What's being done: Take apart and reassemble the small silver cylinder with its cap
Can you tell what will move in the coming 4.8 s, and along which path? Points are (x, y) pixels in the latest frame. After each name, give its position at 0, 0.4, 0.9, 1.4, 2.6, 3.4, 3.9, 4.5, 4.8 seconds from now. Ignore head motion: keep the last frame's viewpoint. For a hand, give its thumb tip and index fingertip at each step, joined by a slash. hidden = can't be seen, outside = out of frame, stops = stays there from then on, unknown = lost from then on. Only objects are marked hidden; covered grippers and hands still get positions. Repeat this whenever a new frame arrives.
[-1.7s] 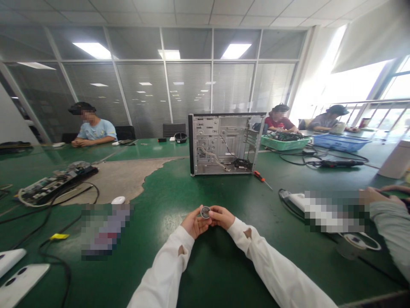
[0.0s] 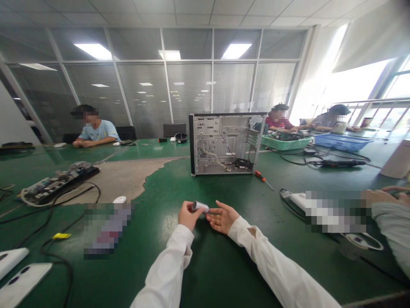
small silver cylinder: (201, 207) (202, 209) (203, 210) (203, 206) (209, 214) (201, 209) stops
tiny dark metal cap: hidden hidden hidden hidden (210, 209) (217, 212) stops
left hand: (204, 208)/(196, 206) (206, 214)/(201, 207) (207, 216)/(204, 207) (209, 213)/(204, 204) (215, 222)/(212, 212) (206, 214)/(203, 205) (199, 219)/(202, 206) (198, 218)/(202, 206) (197, 216)/(201, 206)
right hand: (216, 202)/(211, 210) (214, 205)/(212, 203) (210, 214)/(209, 202) (214, 210)/(212, 200) (213, 210)/(211, 207) (220, 214)/(218, 212) (231, 211)/(225, 207) (230, 212)/(224, 208) (224, 206)/(219, 199)

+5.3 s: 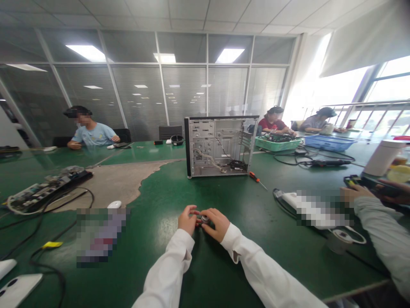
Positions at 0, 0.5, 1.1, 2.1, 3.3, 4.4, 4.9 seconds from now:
small silver cylinder: (204, 220) (271, 222) (303, 222) (303, 222) hidden hidden hidden
small silver cylinder: (338, 240) (338, 240) (338, 240) hidden (300, 233) (203, 207) (205, 212)
left hand: (196, 218)/(197, 207) (197, 217)/(199, 208) (196, 217)/(198, 208) (196, 216)/(198, 207) (197, 217)/(198, 208) (203, 213)/(201, 206) (206, 214)/(205, 209)
right hand: (205, 226)/(200, 216) (267, 222)/(266, 213) (238, 226)/(230, 211) (308, 213)/(308, 212) (297, 235)/(293, 218) (207, 218)/(201, 203) (207, 229)/(202, 202)

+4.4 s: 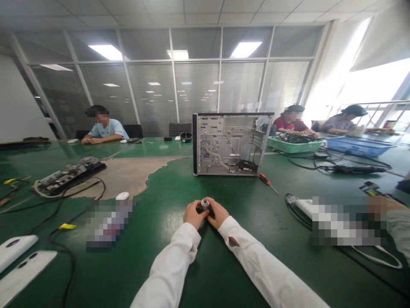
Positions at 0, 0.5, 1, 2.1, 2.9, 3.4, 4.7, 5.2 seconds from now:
left hand: (206, 212)/(204, 204) (208, 214)/(208, 208) (205, 207)/(208, 208) (202, 204)/(204, 203) (203, 205)/(204, 203) (209, 208)/(207, 207) (204, 205)/(207, 205) (214, 215)/(209, 208)
right hand: (210, 217)/(204, 201) (208, 228)/(206, 200) (208, 225)/(207, 201) (214, 206)/(209, 209) (210, 211)/(212, 205) (210, 223)/(210, 203) (206, 227)/(209, 204) (214, 225)/(206, 205)

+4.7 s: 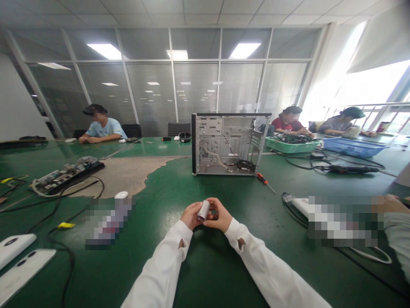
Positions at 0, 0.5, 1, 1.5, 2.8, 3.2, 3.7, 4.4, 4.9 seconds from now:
small silver cylinder: (203, 210) (205, 209) (205, 207) (204, 207) (200, 203) (201, 203) stops
left hand: (202, 204)/(205, 204) (212, 214)/(208, 206) (211, 213)/(208, 206) (208, 212)/(207, 202) (204, 206)/(200, 200) (200, 201)/(199, 199) (198, 200)/(197, 199) (197, 199)/(198, 199) (198, 198)/(200, 202)
right hand: (205, 225)/(207, 203) (212, 223)/(205, 204) (212, 219)/(205, 203) (212, 218)/(208, 198) (209, 214)/(208, 200) (209, 218)/(206, 203) (209, 213)/(206, 203) (208, 212)/(207, 203) (208, 210)/(207, 203)

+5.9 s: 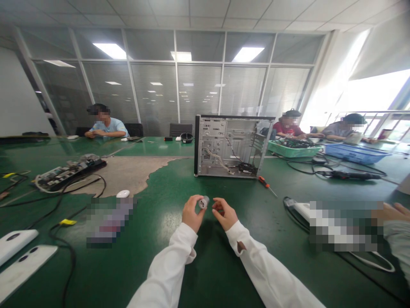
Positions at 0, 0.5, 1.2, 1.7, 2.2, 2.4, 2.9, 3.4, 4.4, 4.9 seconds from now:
small silver cylinder: (203, 203) (207, 208) (209, 212) (211, 212) (204, 208) (202, 207) (202, 208) (202, 209) (212, 217) (288, 255)
tiny dark metal cap: hidden hidden (211, 208) (216, 203) (218, 210) (218, 211) stops
left hand: (208, 208)/(205, 199) (209, 215)/(206, 201) (215, 222)/(212, 206) (214, 222)/(211, 204) (205, 215)/(203, 200) (204, 213)/(201, 199) (204, 213)/(201, 198) (195, 198)/(197, 198) (202, 202)/(205, 206) (201, 201)/(204, 204)
right hand: (215, 211)/(214, 201) (215, 212)/(212, 203) (214, 211)/(212, 210) (218, 206)/(216, 206) (219, 210)/(218, 211) (219, 212)/(218, 213) (221, 209)/(219, 206) (232, 198)/(233, 199) (209, 222)/(207, 209) (278, 258)/(283, 241)

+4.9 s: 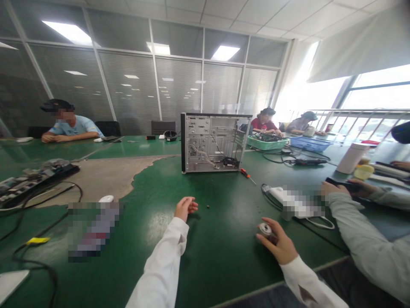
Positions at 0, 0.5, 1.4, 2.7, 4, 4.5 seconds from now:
small silver cylinder: (266, 231) (307, 231) hidden hidden (301, 225) (301, 225)
tiny dark metal cap: (208, 206) (208, 206) (270, 206) hidden hidden hidden
left hand: (192, 197)/(194, 199) (191, 197)/(193, 198) (192, 198)/(193, 198) (192, 199)/(192, 198) (201, 207)/(198, 200) (199, 205)/(198, 200)
right hand: (260, 235)/(263, 220) (294, 227)/(302, 216) (273, 211)/(269, 206) (288, 211)/(283, 205) (202, 216)/(197, 198) (201, 220)/(199, 197)

